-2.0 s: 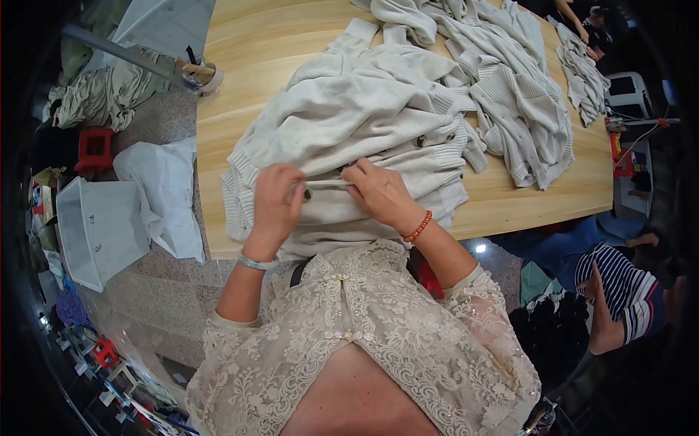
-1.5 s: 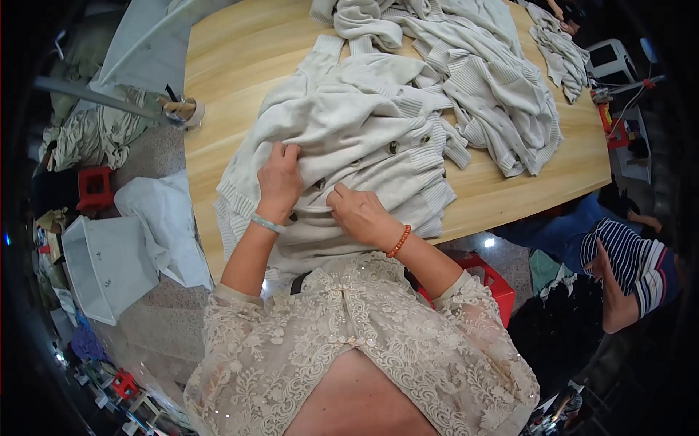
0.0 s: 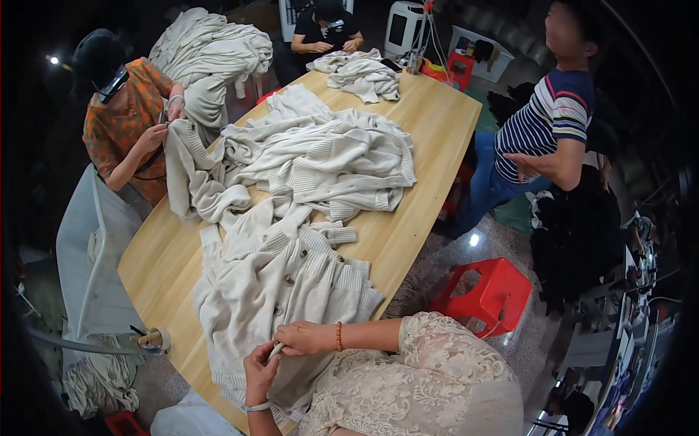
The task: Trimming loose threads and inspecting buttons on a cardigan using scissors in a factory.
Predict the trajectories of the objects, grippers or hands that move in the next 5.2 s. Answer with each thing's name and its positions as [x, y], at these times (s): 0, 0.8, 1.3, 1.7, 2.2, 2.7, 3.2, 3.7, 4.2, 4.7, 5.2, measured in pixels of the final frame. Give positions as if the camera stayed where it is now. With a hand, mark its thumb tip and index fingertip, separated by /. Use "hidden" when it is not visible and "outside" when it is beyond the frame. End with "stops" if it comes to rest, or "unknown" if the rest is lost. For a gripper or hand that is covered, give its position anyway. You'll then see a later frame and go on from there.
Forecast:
left hand: [278, 352]/[279, 347] [272, 352]/[276, 348] [274, 350]/[271, 347] [273, 317]/[272, 308] [285, 314]/[282, 312] [292, 326]/[290, 318] [283, 330]/[285, 324] [286, 335]/[283, 334] [293, 328]/[289, 322] [307, 306]/[306, 306] [313, 321]/[311, 309]
right hand: [287, 350]/[281, 339] [290, 349]/[288, 346] [307, 326]/[308, 321] [306, 320]/[306, 316] [298, 323]/[293, 316] [300, 327]/[296, 316] [304, 326]/[297, 322] [312, 327]/[314, 319] [335, 314]/[333, 309] [325, 319]/[322, 313] [320, 320]/[315, 306]

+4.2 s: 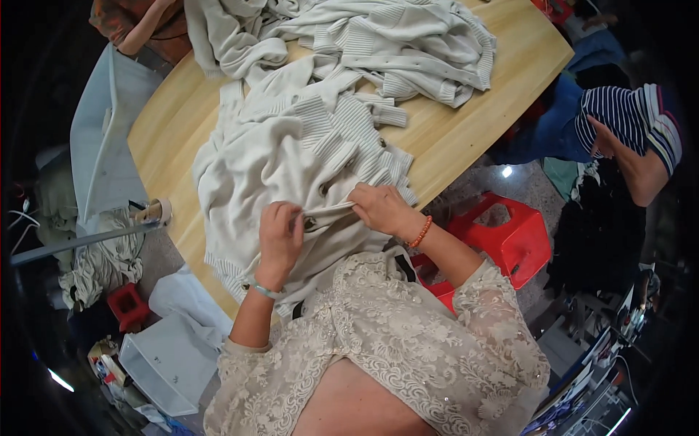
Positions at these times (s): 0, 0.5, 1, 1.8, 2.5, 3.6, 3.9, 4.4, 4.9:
light grey buttoned cardigan: [295, 185] [301, 174] [299, 168] [296, 168] [302, 178] [294, 166] [293, 168] [290, 168] [282, 175]
left hand: [302, 217]/[299, 210] [324, 191]/[323, 191] [327, 212]/[329, 197] [307, 205]/[314, 201] [341, 197]/[344, 189] [336, 174]/[336, 175] [341, 192]/[345, 183] [329, 194]/[337, 187] [333, 202]/[336, 190]
right hand: [354, 209]/[354, 203] [341, 212]/[340, 204] [335, 212]/[334, 193] [332, 212]/[333, 209] [371, 207]/[373, 201] [343, 196]/[342, 173] [348, 198]/[348, 179] [356, 195]/[345, 185] [347, 204]/[347, 205]

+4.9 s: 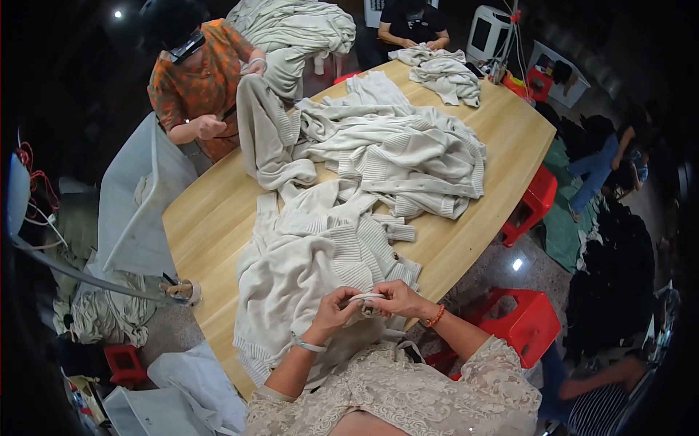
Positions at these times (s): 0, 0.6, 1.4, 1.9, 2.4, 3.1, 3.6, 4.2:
light grey buttoned cardigan: [317, 278] [307, 295] [443, 290] [350, 294] [364, 289] [193, 201] hidden hidden
light grey buttoned cardigan: hidden hidden [244, 301] [244, 301] [244, 301] [244, 301] [244, 301] [261, 318]
left hand: [358, 303]/[360, 293] [308, 311]/[306, 297] [415, 355]/[422, 305] [323, 295]/[338, 287] [360, 309]/[373, 292] [125, 209]/[142, 187] [280, 322]/[272, 314] [280, 352]/[278, 340]
right hand: [370, 304]/[370, 305] [359, 299]/[348, 254] [399, 243]/[392, 232] [376, 271]/[366, 255] [378, 276]/[368, 265] [381, 261]/[373, 256] [385, 282]/[372, 264] [389, 254]/[375, 251]

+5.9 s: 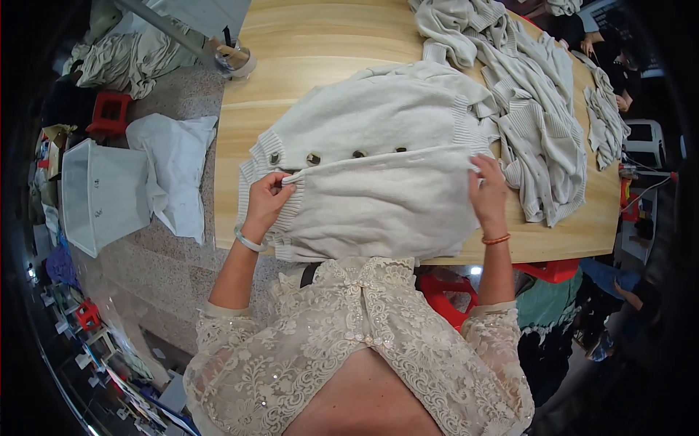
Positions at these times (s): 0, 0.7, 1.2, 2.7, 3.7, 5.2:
light grey buttoned cardigan: [371, 169] [356, 160] [404, 163] [423, 189] [405, 183] [328, 202]
left hand: [294, 185]/[291, 177] [291, 191]/[290, 193] [280, 151]/[279, 155] [291, 187]/[289, 185] [280, 186]/[282, 183] [349, 190]/[350, 183]
right hand: [473, 172]/[474, 158] [304, 193]/[305, 189] [305, 198]/[303, 190] [304, 195]/[306, 188] [340, 203]/[341, 196] [365, 195]/[359, 184]

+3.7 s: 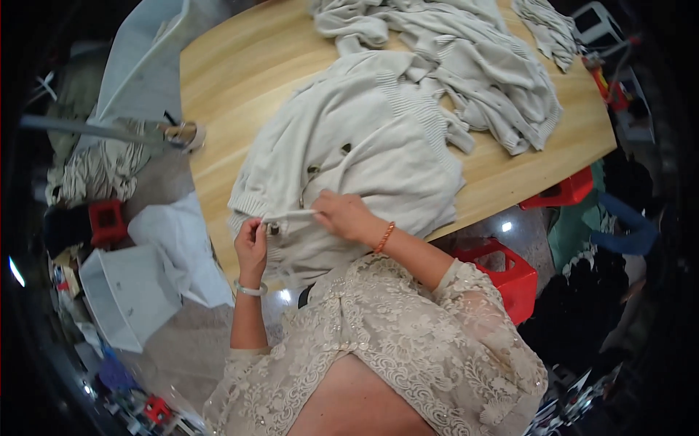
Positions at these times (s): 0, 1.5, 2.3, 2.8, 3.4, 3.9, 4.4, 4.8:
light grey buttoned cardigan: [344, 174] [327, 165] [325, 174] [338, 167] [337, 162] [330, 171] stops
left hand: [263, 225]/[263, 222] [322, 203]/[321, 197] [318, 215]/[315, 211] [332, 188]/[337, 175] [339, 182]/[342, 180] [351, 193]/[351, 183] [352, 188]/[351, 185] [357, 192]/[356, 188]
right hand: [317, 218]/[317, 211] [337, 201]/[328, 194] [339, 215]/[343, 209] [355, 195]/[356, 193] [347, 199]/[342, 177] [364, 194]/[352, 182] [370, 182]/[358, 177] [375, 189]/[370, 190]

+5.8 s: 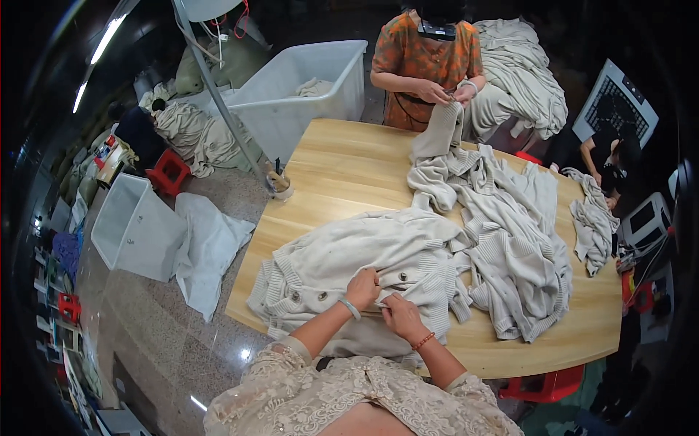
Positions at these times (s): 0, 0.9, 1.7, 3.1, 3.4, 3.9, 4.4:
left hand: [378, 284]/[376, 277] [384, 302]/[388, 295] [385, 300]/[381, 296] [416, 313]/[418, 306] [414, 306]/[414, 304] [409, 307]/[410, 306] [416, 310]/[411, 301]
right hand: [384, 309]/[385, 303] [396, 304]/[391, 297] [421, 310]/[421, 306] [420, 313]/[421, 300] [421, 312]/[419, 303] [422, 313]/[415, 309] [441, 324]/[446, 319]

